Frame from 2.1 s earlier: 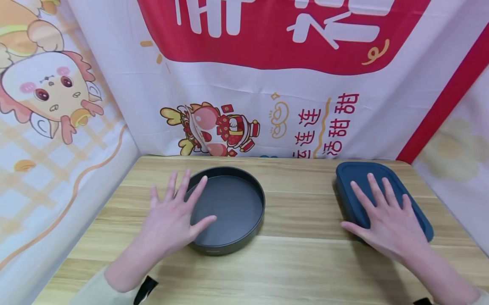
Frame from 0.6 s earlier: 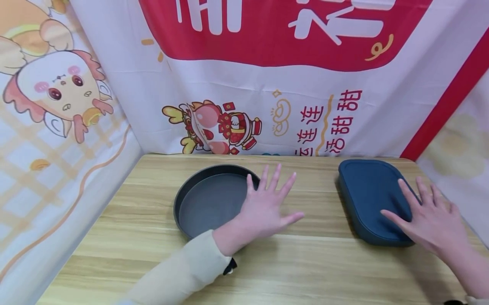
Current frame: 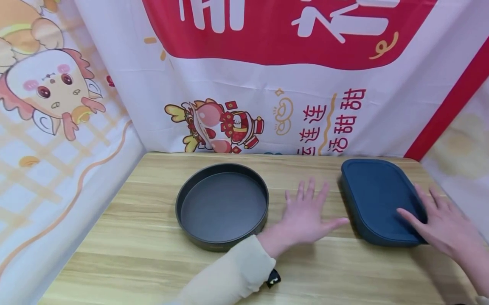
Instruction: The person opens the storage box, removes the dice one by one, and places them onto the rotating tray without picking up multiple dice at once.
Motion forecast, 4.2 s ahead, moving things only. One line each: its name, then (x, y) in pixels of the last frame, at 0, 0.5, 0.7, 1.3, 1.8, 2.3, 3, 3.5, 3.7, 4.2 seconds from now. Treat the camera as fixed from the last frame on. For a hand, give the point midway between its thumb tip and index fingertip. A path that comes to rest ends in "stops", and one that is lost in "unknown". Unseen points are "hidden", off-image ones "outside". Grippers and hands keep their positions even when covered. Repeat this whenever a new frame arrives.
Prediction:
dark blue storage box: (381, 209) (381, 209) (382, 209) (375, 209) (363, 207) (349, 206) (327, 206) (313, 205) stops
dark blue box lid: (385, 199) (385, 199) (385, 199) (378, 198) (366, 196) (351, 196) (328, 196) (315, 196) stops
left hand: (334, 198) (355, 204) (359, 206) (356, 211) (343, 209) (326, 208) (301, 209) (288, 209) (286, 209) (283, 209)
right hand: (404, 197) (406, 199) (405, 199) (398, 200) (386, 200) (372, 201) (350, 200) (337, 201) stops

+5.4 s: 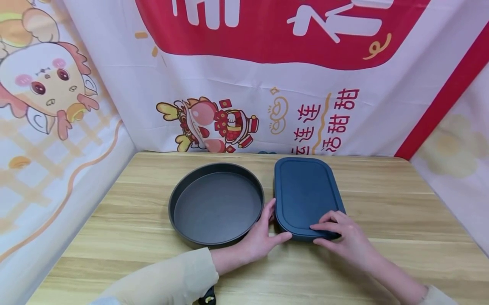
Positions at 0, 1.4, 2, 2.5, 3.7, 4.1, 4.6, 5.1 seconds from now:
dark blue box lid: (309, 196) (310, 195) (311, 192) (313, 192) (330, 186) (344, 186) (361, 179) (379, 180)
right hand: (308, 235) (309, 234) (314, 226) (316, 221) (338, 214) (357, 208) (380, 202) (402, 194)

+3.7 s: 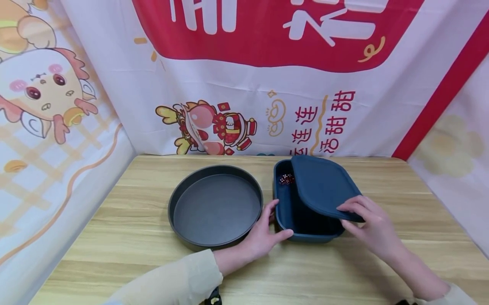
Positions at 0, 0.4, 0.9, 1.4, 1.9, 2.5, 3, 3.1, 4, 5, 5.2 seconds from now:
dark blue box lid: (327, 186) (341, 186) (357, 179) (375, 180) (372, 184) (380, 191) (377, 200) (377, 201) (373, 204) stops
right hand: (335, 214) (353, 208) (376, 201) (397, 193) (402, 194) (414, 204) (411, 218) (410, 221) (405, 224) (371, 204) (361, 198)

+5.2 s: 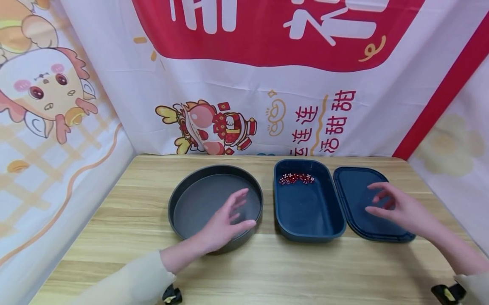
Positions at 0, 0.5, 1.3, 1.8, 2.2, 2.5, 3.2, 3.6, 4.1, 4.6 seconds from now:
red die with white pips: hidden hidden hidden hidden hidden (293, 180) (291, 190) (292, 190) (289, 189) (260, 200)
left hand: (248, 204) (195, 199) (171, 206) stops
right hand: (362, 198) (338, 183) (308, 174) (296, 181) (289, 181) (288, 182) (287, 190) (288, 191) (283, 190) (255, 202)

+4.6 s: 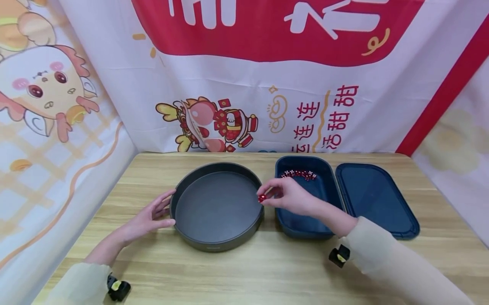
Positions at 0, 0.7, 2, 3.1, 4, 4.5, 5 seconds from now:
red die with white pips: (261, 198) (222, 208) (206, 220) stops
red die with white pips: hidden hidden hidden hidden (290, 178) (291, 187) (291, 193)
right hand: (256, 199) (217, 210) (208, 212) (288, 192) (286, 184) (285, 188) (287, 193)

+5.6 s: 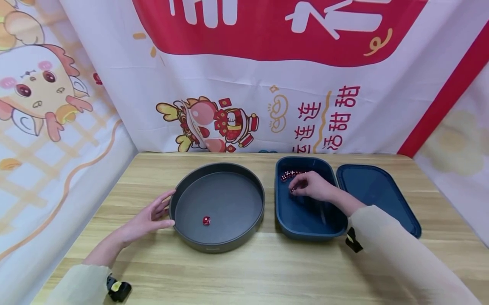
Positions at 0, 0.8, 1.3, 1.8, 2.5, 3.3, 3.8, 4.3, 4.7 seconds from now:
red die with white pips: (292, 191) (273, 191) (247, 205) (222, 206) (214, 211) stops
right hand: (287, 190) (268, 191) (243, 206) (218, 207) (209, 211) (233, 205) (282, 189) (298, 182) (297, 179)

